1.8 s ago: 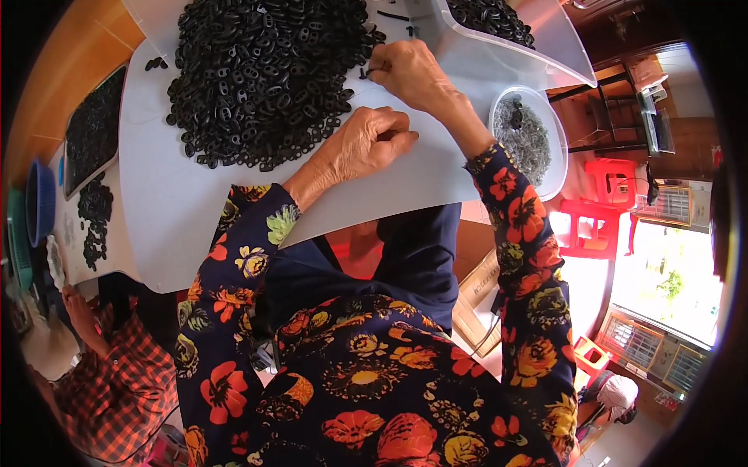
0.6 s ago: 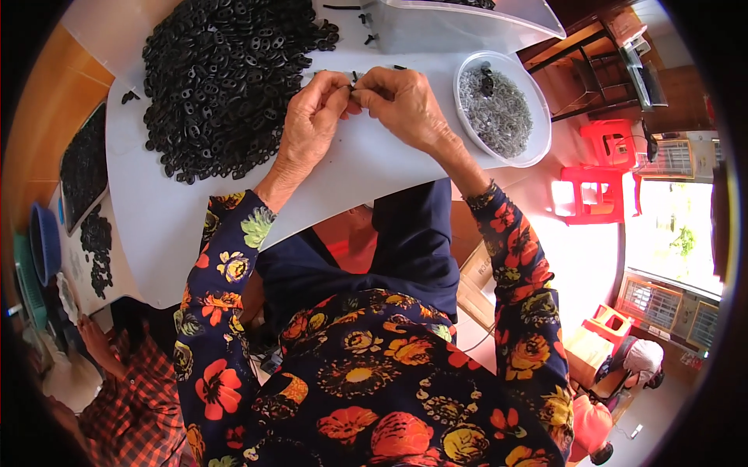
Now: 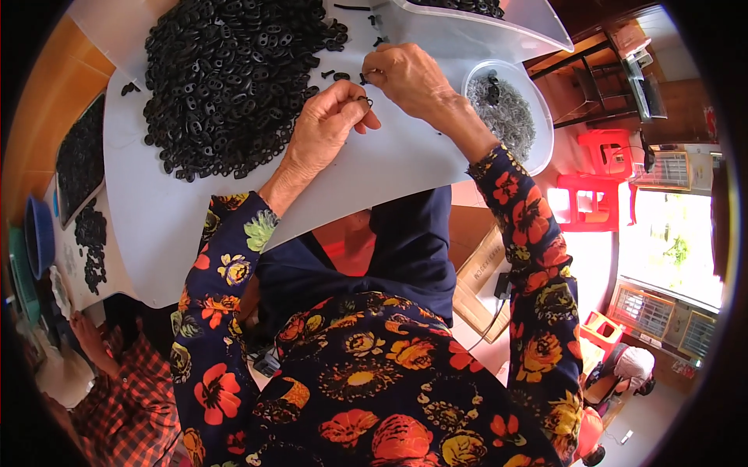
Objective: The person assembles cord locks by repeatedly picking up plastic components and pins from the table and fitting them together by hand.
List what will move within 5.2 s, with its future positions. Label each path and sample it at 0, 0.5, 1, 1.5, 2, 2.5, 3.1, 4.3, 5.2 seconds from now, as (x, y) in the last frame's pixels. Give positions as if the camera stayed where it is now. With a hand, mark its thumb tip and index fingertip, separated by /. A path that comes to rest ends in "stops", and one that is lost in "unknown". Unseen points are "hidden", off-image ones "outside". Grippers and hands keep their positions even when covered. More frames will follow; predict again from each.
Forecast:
black oval cord lock base: (365, 102) (347, 81) (339, 81) (339, 78) (336, 81) (359, 98) stops
left hand: (364, 102)/(370, 105) (348, 86)/(355, 86) (325, 80)/(341, 84) (327, 80)/(339, 87) (329, 83)/(341, 93) (353, 101)/(353, 110) (352, 99)/(349, 109) (357, 99)/(352, 105) (351, 95)/(353, 102)
right hand: (375, 69)/(374, 68) (379, 69)/(375, 63) (362, 71)/(362, 68) (361, 72)/(362, 71) (365, 90)/(363, 81) (381, 84)/(373, 82) (374, 86)/(367, 82) (367, 85)/(365, 94) (364, 79)/(361, 92)

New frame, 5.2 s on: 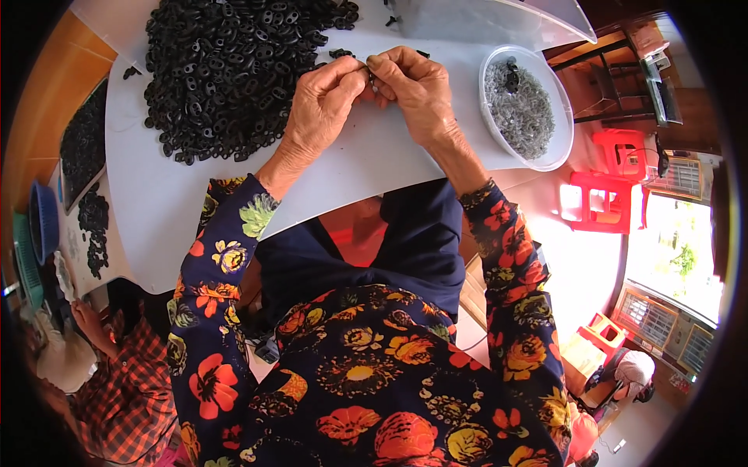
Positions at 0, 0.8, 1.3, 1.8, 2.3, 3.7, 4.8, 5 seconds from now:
black oval cord lock base: (368, 74) (388, 79) (378, 81) (385, 75) (382, 80) (381, 73) (371, 86) (369, 89)
black oval cord lock cover: (340, 53) (340, 53) (348, 60) (372, 74) (374, 66) (384, 68) (373, 82) (370, 87)
left hand: (359, 75)/(361, 83) (319, 29)/(324, 22) (331, 63)/(338, 50) (360, 85)/(369, 70) (365, 62)/(370, 54) (375, 63)/(368, 75) (363, 73)/(351, 81) (361, 76)/(354, 83)
right hand: (373, 58)/(370, 73) (395, 75)/(389, 75) (386, 79)/(379, 77) (392, 72)/(382, 69) (387, 76)/(382, 72) (385, 83)/(387, 62) (362, 100)/(374, 74) (363, 106)/(374, 81)

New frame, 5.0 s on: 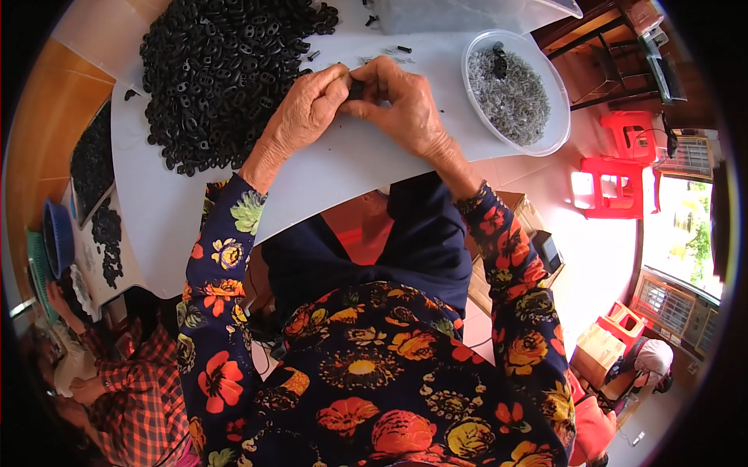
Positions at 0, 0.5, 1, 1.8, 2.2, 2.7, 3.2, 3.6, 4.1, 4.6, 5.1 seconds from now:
left hand: (345, 78)/(341, 85) (348, 81)/(347, 86) (343, 85)/(341, 92) (360, 96)/(352, 121) (370, 94)/(364, 126) (380, 100)/(367, 124) (359, 103)/(354, 108) (298, 65)/(295, 66) (302, 57)/(303, 51) (324, 47)/(322, 49) (342, 83)/(354, 49)
right hand: (351, 107)/(360, 81) (355, 104)/(361, 82) (354, 105)/(359, 86) outside (357, 32)/(348, 25) (358, 31)/(353, 32) (354, 57)/(352, 49) (362, 84)/(358, 78) (363, 82)/(360, 76) stops

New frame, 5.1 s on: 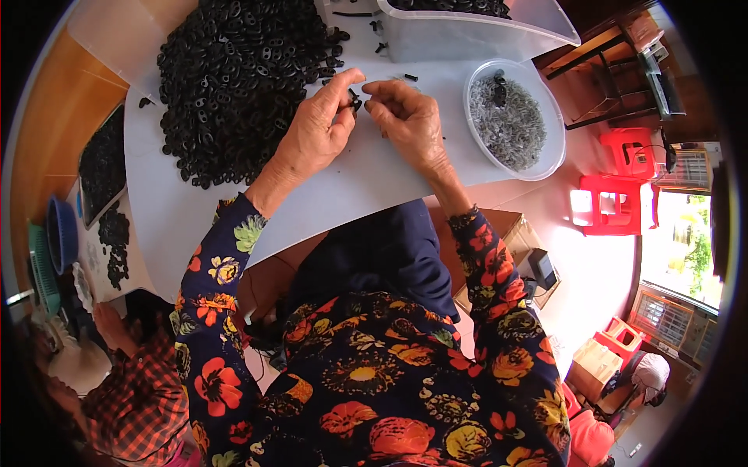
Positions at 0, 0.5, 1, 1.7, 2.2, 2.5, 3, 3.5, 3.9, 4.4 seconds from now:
black oval cord lock base: (355, 103) (363, 123) (370, 125) (370, 125) (369, 119) (361, 108) (364, 104) (362, 111) stops
left hand: (350, 108)/(362, 76) (353, 98)/(363, 101) (350, 115)/(350, 108) (351, 126)/(359, 118) (354, 125)/(362, 116) (352, 113)/(353, 110) (356, 102)/(368, 105) (354, 111)/(364, 110) stops
right hand: (372, 108)/(368, 98) (370, 108)/(366, 104) (395, 85)/(390, 85) (387, 90)/(385, 88) (383, 92)/(379, 89) (380, 94)/(377, 91) (377, 96)/(370, 93) (372, 102)/(367, 95) stops

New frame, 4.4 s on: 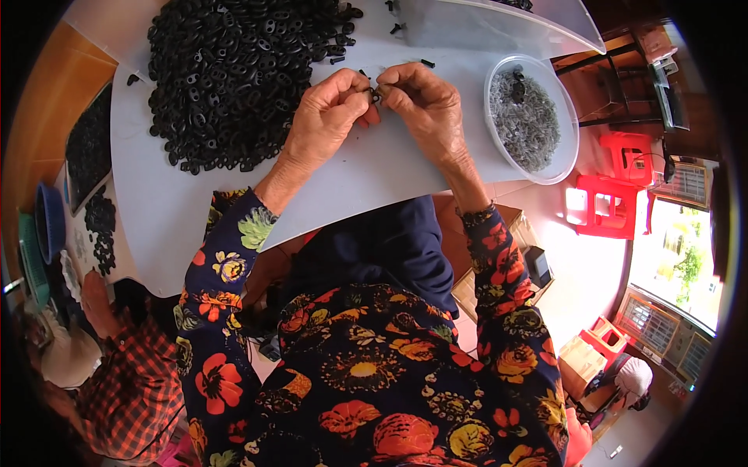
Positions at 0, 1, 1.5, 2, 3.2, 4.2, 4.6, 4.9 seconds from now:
black oval cord lock base: (374, 95) (372, 92) (368, 92) (368, 90) (382, 83) (398, 73) (384, 83) (385, 83)
black oval cord lock cover: hidden hidden hidden hidden (365, 66) (379, 81) (376, 67) (375, 64)
left hand: (367, 96)/(370, 96) (367, 99)/(371, 95) (364, 95)/(368, 91) (368, 92)/(372, 90) (358, 63)/(368, 58) (364, 80)/(386, 60) (367, 63)/(377, 43) (369, 56)/(379, 37)
right hand: (387, 91)/(383, 80) (382, 80)/(383, 86) (377, 80)/(379, 85) (378, 83)/(380, 90) (384, 86)/(378, 70) (398, 78)/(403, 62) (389, 84)/(389, 76) (390, 84)/(392, 73)

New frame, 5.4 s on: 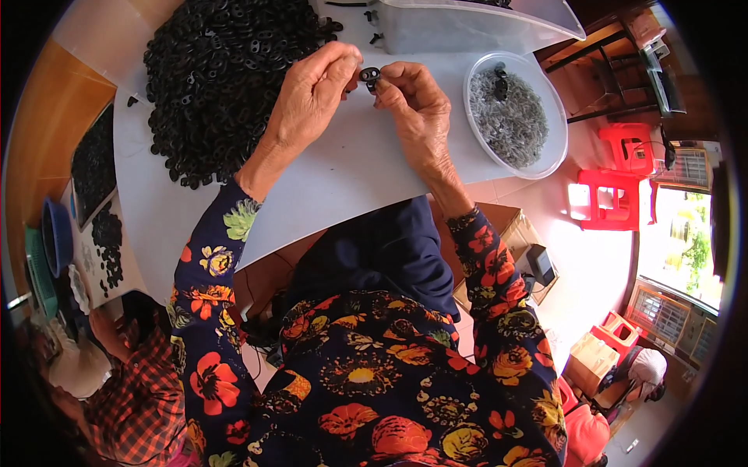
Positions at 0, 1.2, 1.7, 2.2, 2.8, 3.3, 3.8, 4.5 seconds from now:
black oval cord lock base: (373, 86) (362, 93) (364, 92) (361, 91) (360, 91) (358, 99) (362, 100) (362, 103)
black oval cord lock cover: (369, 75) (362, 84) (364, 83) (362, 85) (359, 85) (358, 95) (362, 98) (362, 101)
left hand: (358, 63)/(363, 64) (353, 78)/(350, 90) (358, 79)/(354, 92) (352, 81)/(347, 94) (350, 84)/(345, 97) (351, 87)/(339, 100) (352, 91)/(341, 100) (354, 96)/(342, 107)
right hand: (380, 88)/(383, 74) (373, 94)/(371, 67) (375, 94)/(373, 67) (369, 96)/(365, 75) (367, 96)/(364, 76) (353, 113)/(357, 87) (355, 114)/(360, 92) (356, 116)/(364, 96)

